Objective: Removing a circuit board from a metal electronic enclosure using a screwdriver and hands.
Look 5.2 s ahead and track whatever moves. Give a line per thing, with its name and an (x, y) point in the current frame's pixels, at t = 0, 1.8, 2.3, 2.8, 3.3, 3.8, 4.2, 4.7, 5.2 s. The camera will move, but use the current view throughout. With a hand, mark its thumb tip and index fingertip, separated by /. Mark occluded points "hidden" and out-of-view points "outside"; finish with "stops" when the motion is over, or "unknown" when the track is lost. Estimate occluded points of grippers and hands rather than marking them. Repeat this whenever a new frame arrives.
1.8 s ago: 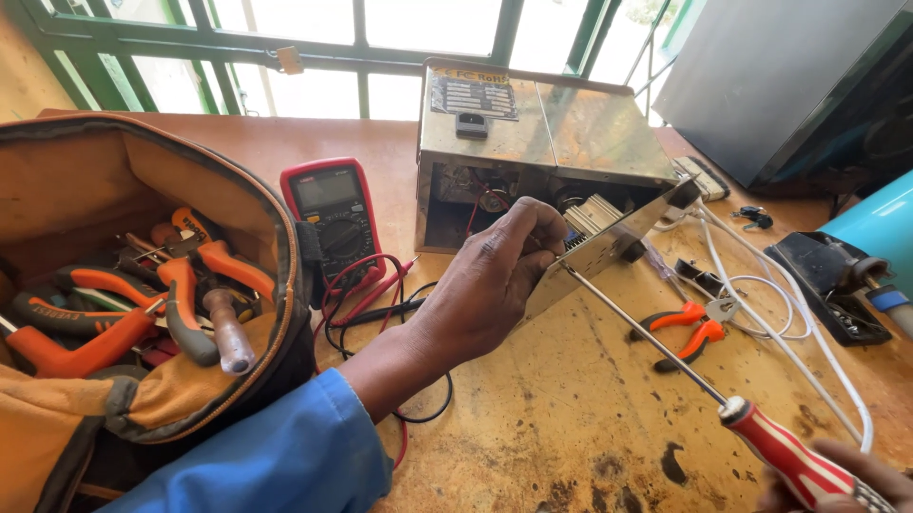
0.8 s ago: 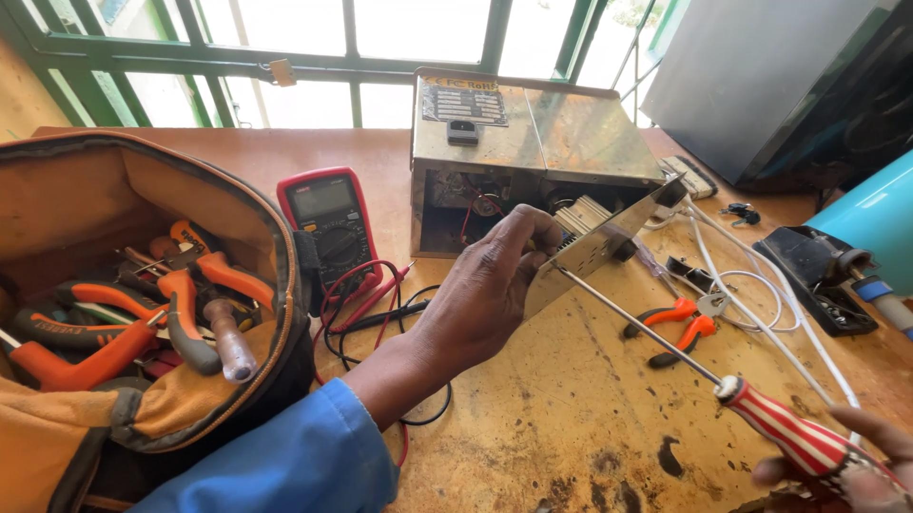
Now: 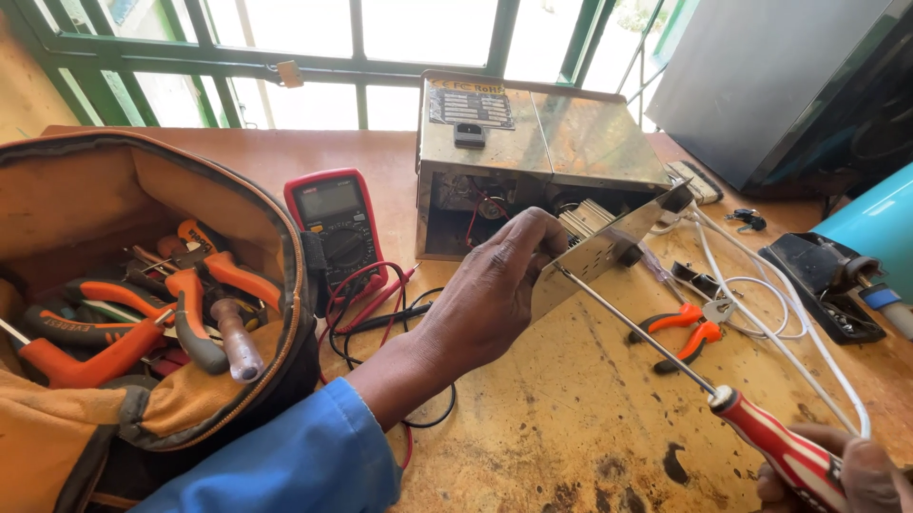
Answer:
flag-pattern screwdriver: (723, 400) hidden hidden (695, 412) (601, 354) (573, 339) stops
left hand: (533, 264)/(553, 261) (522, 272)/(550, 266) (523, 270)/(550, 266) (539, 270)/(582, 261) (524, 278)/(567, 255) (527, 283)/(574, 263) (533, 266)/(568, 266) (532, 261)/(566, 262) (548, 273)/(575, 277)

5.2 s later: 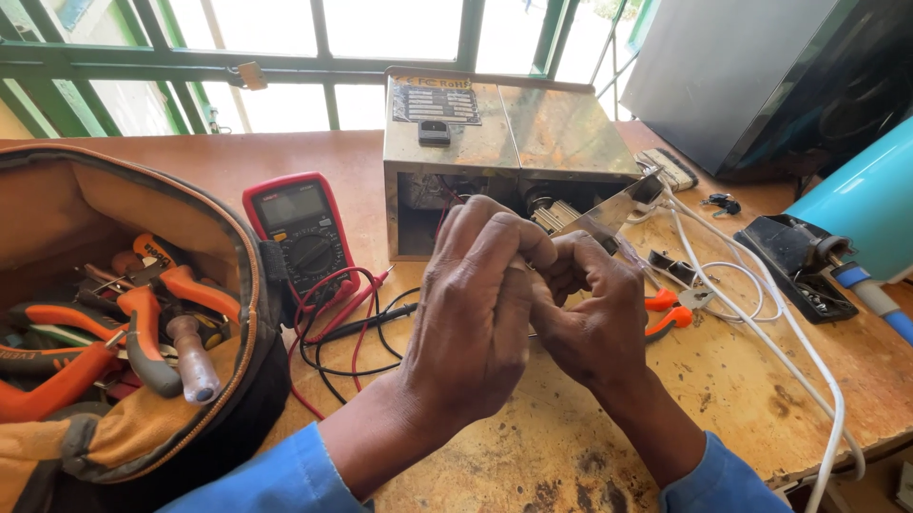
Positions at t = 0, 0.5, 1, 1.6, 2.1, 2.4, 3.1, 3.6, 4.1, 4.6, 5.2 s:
left hand: (514, 266)/(542, 269) (531, 267)/(542, 233) (533, 265)/(542, 247) (536, 267)/(537, 249) (539, 276)/(539, 253) (545, 275)/(531, 246) (535, 279)/(533, 243) (541, 274)/(520, 242) (552, 282)/(520, 244) (545, 279)/(525, 251) (541, 263)/(518, 246)
right hand: (528, 273)/(537, 283) (562, 287)/(556, 284) (553, 292)/(552, 289) (555, 287)/(554, 284) (561, 286)/(560, 287) (566, 286)/(560, 286) (560, 274)/(540, 285) (560, 275)/(534, 290) (560, 276)/(540, 304) stops

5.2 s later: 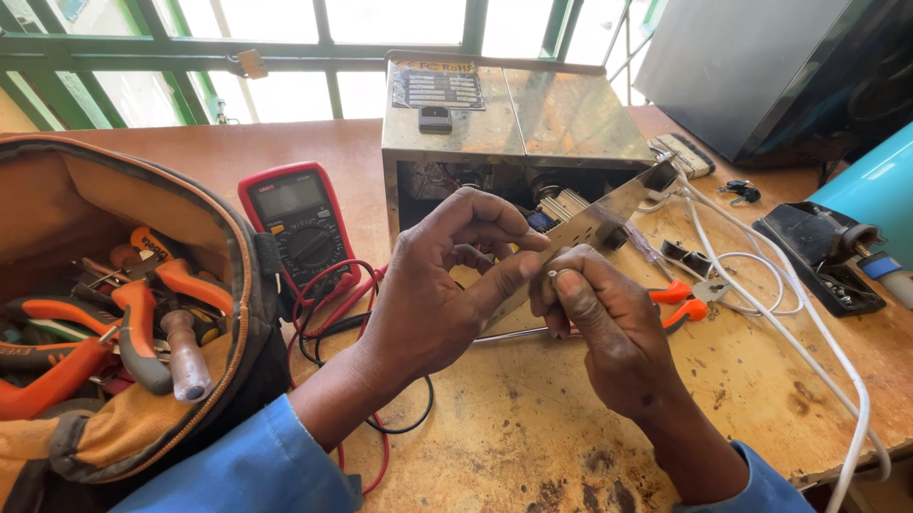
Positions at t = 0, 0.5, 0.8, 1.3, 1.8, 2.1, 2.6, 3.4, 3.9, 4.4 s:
perforated metal base plate: (576, 232) (580, 233) (576, 239) (585, 243) (600, 269) (636, 272) (655, 271) (653, 274) (629, 274) (645, 228)
circuit board with heatsink and yellow transformers: (542, 221) (546, 220) (542, 221) (556, 234) (563, 255) (590, 255) (602, 258) (603, 261) (575, 260) (588, 240)
left hand: (542, 258)/(518, 240) (559, 280)/(521, 239) (541, 284)/(518, 241) (534, 296)/(545, 267) (521, 240)/(519, 237) (459, 321)/(482, 294) (383, 282)/(410, 248) (376, 308)/(392, 307) (468, 300)/(474, 284) (586, 281)/(557, 278)
right hand: (564, 278)/(540, 307) (564, 287)/(547, 320) (634, 264)/(604, 291) (741, 229)/(758, 270) (633, 209)/(620, 242) (703, 205)/(678, 235) (729, 207)/(701, 236) (726, 208)/(704, 246) (674, 234)/(644, 253) (614, 299)/(583, 282)

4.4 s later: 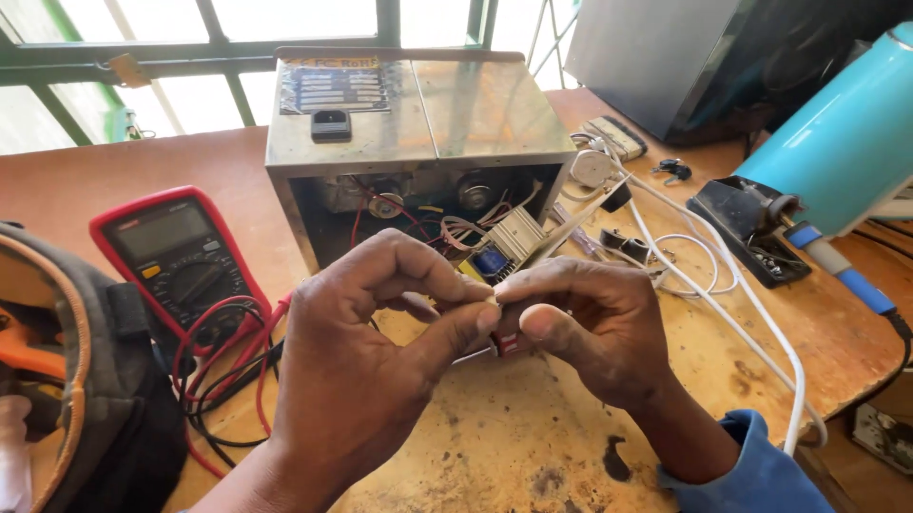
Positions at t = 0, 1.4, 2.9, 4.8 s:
flag-pattern screwdriver: (498, 345) (498, 345) (570, 466) (579, 477)
perforated metal base plate: (556, 238) (499, 261) (481, 245) (495, 248)
circuit board with heatsink and yellow transformers: (496, 256) (454, 242) hidden (444, 214)
left hand: (497, 306)/(461, 308) (442, 294)/(414, 319) (414, 306)/(410, 277) (427, 327)/(418, 270)
right hand: (529, 322)/(503, 300) (780, 267)/(788, 289) outside/(628, 460) outside/(619, 479)

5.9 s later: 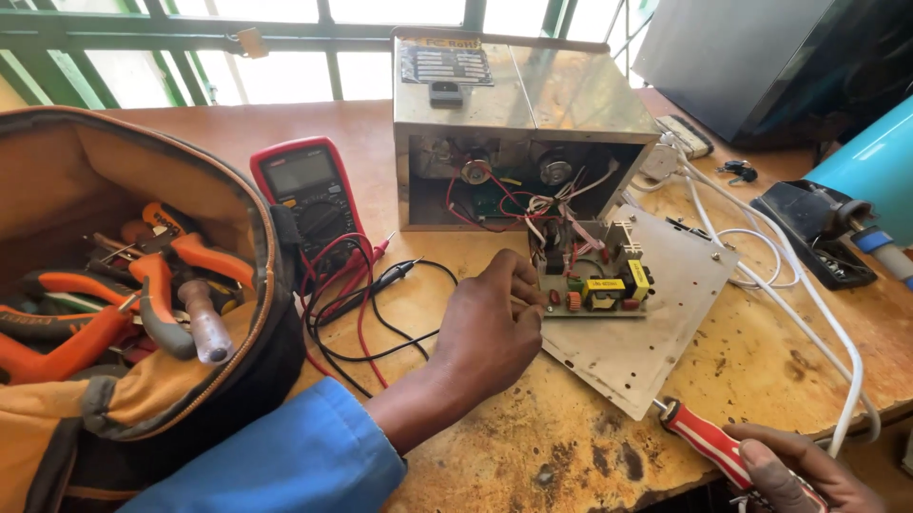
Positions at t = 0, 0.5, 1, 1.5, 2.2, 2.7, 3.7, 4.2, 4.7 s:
flag-pattern screwdriver: (671, 412) (687, 409) (724, 399) (700, 393) (692, 385) (678, 388) (718, 359) (729, 359) (724, 355)
perforated metal base plate: (638, 313) (650, 312) (687, 263) (653, 180) (642, 177) (641, 179) (637, 174) stops
circuit board with heatsink and yellow transformers: (592, 278) (607, 273) (632, 236) (575, 263) (568, 264) (567, 264) (568, 261) (565, 260) (562, 258)
left hand: (529, 307)/(534, 289) (537, 315)/(560, 299) (579, 285)/(589, 280) (554, 215)/(557, 228) (549, 212)/(555, 221) (548, 216)/(554, 221) (552, 209)/(567, 220) (555, 202)/(563, 213) (547, 203)/(561, 213)
right hand: (737, 446)/(723, 437) (782, 424)/(748, 430) (832, 437)/(788, 429) (731, 448)/(773, 434) (729, 445)/(759, 432) (757, 444)/(721, 445) (837, 407)/(784, 396) (834, 394)/(799, 408) (784, 428)/(825, 402)

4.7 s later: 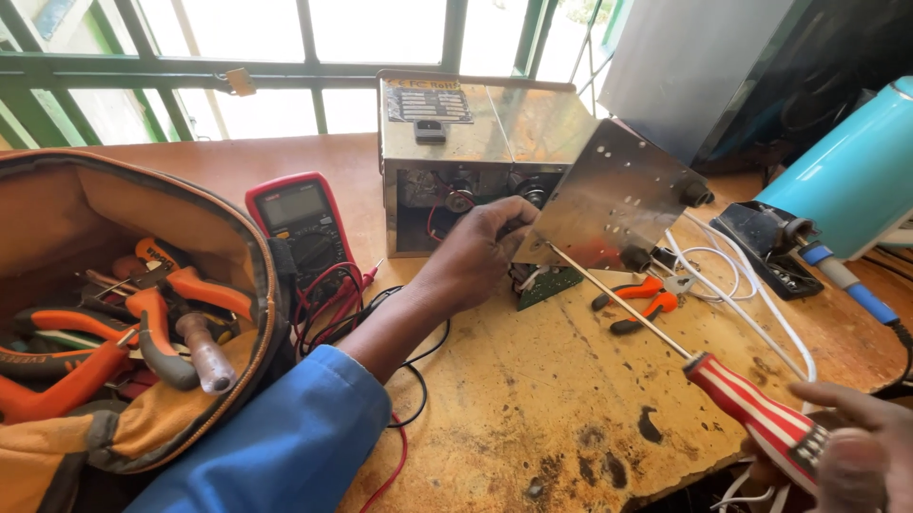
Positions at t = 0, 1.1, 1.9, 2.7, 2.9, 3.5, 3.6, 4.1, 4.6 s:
flag-pattern screwdriver: (698, 366) (700, 357) (712, 349) stops
left hand: (529, 230)/(543, 239) (521, 230)/(535, 243) (522, 229)/(541, 239) (520, 235)/(540, 239) (522, 231)/(542, 235) (527, 239)/(553, 235) (524, 233)/(547, 234) (517, 242)/(549, 228) (529, 244)/(554, 223)
right hand: (755, 432)/(789, 406) (801, 415)/(826, 404) (794, 420)/(855, 390) (803, 419)/(775, 447) (787, 412)/(847, 394) (781, 418)/(843, 390) (839, 387)/(782, 384) (825, 396)/(800, 390) (837, 402)/(793, 399)

